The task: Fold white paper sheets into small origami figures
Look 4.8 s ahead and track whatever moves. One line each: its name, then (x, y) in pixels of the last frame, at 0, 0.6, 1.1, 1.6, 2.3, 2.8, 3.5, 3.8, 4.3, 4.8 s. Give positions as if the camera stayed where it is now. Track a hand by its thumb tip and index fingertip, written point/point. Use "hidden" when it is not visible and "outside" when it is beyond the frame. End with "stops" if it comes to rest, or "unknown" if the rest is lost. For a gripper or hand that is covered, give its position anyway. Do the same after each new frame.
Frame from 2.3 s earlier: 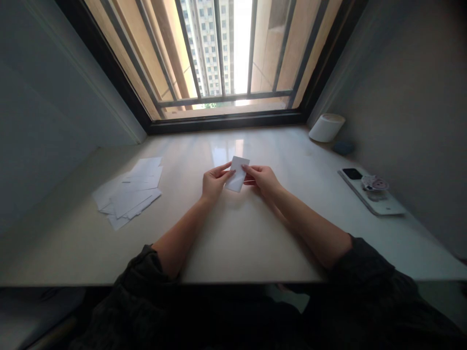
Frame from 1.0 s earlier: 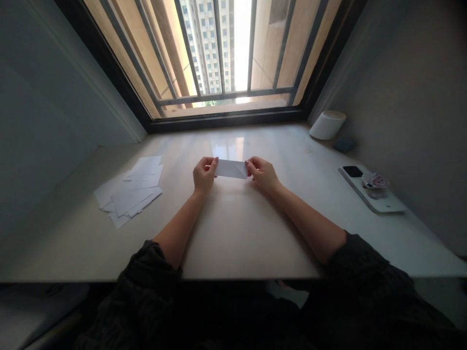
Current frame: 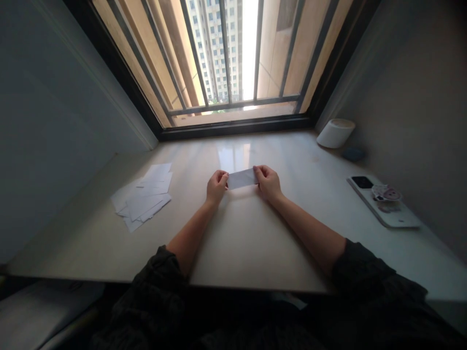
small folded white paper sheet: (242, 179) (242, 166) (242, 160) (239, 157) (240, 158) (238, 157) (234, 155) (233, 154) (236, 154) (238, 161)
left hand: (228, 173)/(229, 176) (236, 160)/(237, 165) (236, 159)/(237, 165) (236, 157)/(234, 157) (242, 160)/(244, 162) unknown
right hand: (255, 166)/(253, 173) (246, 152)/(245, 154) (244, 151)/(246, 162) (241, 155)/(243, 161) (241, 155)/(244, 162) (247, 152)/(250, 158) (250, 156)/(243, 156) (243, 160)/(242, 159) (244, 156)/(248, 161) (241, 159)/(246, 158)

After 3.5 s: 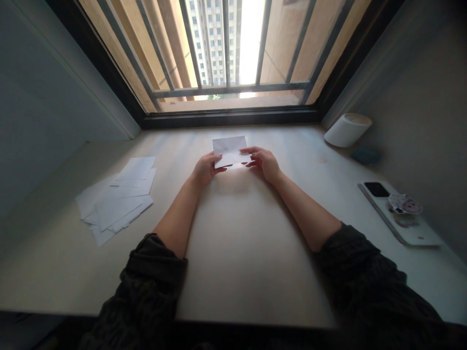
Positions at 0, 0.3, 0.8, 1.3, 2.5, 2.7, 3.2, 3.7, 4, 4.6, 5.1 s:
small folded white paper sheet: (231, 152) (230, 150) (233, 151) (235, 159) (236, 158) (236, 161) (236, 161) (236, 161) (235, 158) stops
left hand: (223, 157)/(227, 153) (222, 157)/(227, 154) (222, 155)/(229, 153) (231, 151)/(230, 149) (239, 162)/(234, 150) (238, 159)/(234, 150) (237, 159)/(234, 152) (237, 159)/(234, 152) (235, 156)/(232, 149) stops
right hand: (250, 154)/(242, 153) (241, 159)/(240, 156) (243, 153)/(247, 160) (240, 157)/(245, 156) (243, 153)/(248, 146) (242, 154)/(243, 148) (242, 152)/(243, 147) (242, 152)/(244, 147) (235, 155)/(239, 158) (232, 159)/(239, 167) (233, 160)/(240, 168)

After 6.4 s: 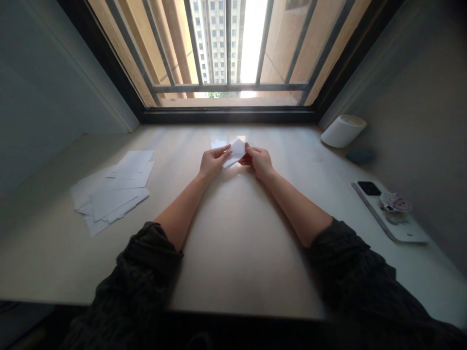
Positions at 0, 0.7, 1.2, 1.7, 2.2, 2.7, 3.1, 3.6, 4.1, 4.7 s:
small folded white paper sheet: (234, 154) (232, 151) (223, 158) (219, 157) (222, 153) (222, 153) (224, 156) (234, 152) (237, 148) (234, 145)
left hand: (235, 152)/(231, 146) (233, 151)/(229, 148) (230, 145)/(229, 149) (222, 141)/(221, 145) (217, 139)/(218, 143) (216, 140)/(216, 144) (225, 143)/(223, 150) (233, 147)/(230, 140) (230, 151)/(231, 148) (227, 148)/(225, 145)
right hand: (243, 139)/(242, 155) (236, 148)/(238, 158) (228, 154)/(231, 164) (227, 160)/(233, 168) (237, 148)/(240, 158) (246, 145)/(245, 154) (222, 170)/(225, 154) (237, 151)/(234, 149) (246, 144)/(245, 150) (249, 142)/(249, 139)

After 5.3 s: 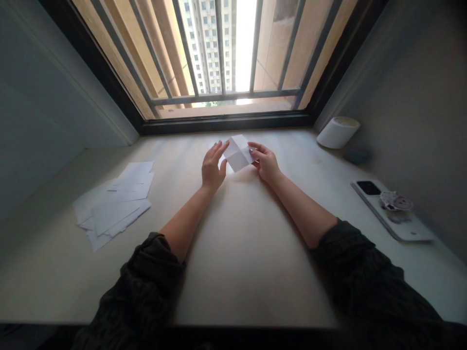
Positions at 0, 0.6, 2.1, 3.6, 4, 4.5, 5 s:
left hand: (227, 158)/(230, 146) (228, 153)/(228, 156) (230, 154)/(229, 150) stops
right hand: (249, 151)/(249, 145) (248, 149)/(248, 145) (239, 163)/(237, 151) (237, 166)/(233, 152) (238, 163)/(236, 148) stops

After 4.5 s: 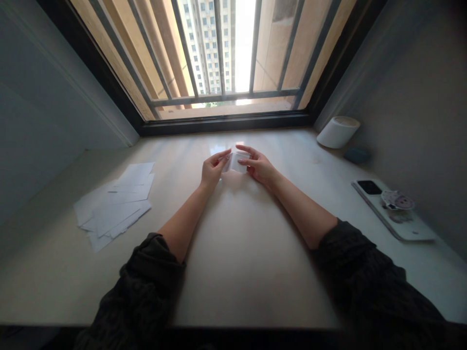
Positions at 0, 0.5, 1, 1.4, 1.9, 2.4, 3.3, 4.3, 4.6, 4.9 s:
left hand: (231, 157)/(230, 151) (230, 156)/(231, 151) (230, 157)/(228, 153) (234, 159)/(233, 154) (226, 153)/(227, 151) (228, 154)/(229, 151) (234, 159)/(234, 156) (234, 159)/(236, 161) (234, 159)/(236, 162) (237, 162)/(238, 165)
right hand: (239, 162)/(236, 147) (240, 163)/(237, 147) (236, 163)/(236, 149) (235, 161)/(237, 148) (231, 163)/(231, 153) (231, 167)/(229, 156) (236, 158)/(239, 149) (237, 156)/(237, 158) stops

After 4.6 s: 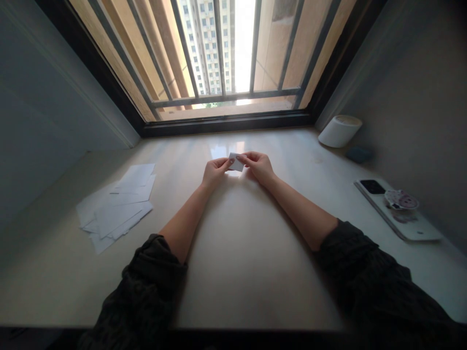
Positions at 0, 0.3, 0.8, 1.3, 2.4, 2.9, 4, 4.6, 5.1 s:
small folded white paper sheet: (236, 162) (237, 163) (236, 162) (237, 161) (239, 161) (241, 162) (234, 153) stops
left hand: (235, 159)/(237, 162) (238, 162)/(239, 165) (237, 161)/(238, 163) (239, 162)/(239, 163) (242, 165)/(239, 172) (241, 164)/(240, 172) (233, 158)/(233, 165) stops

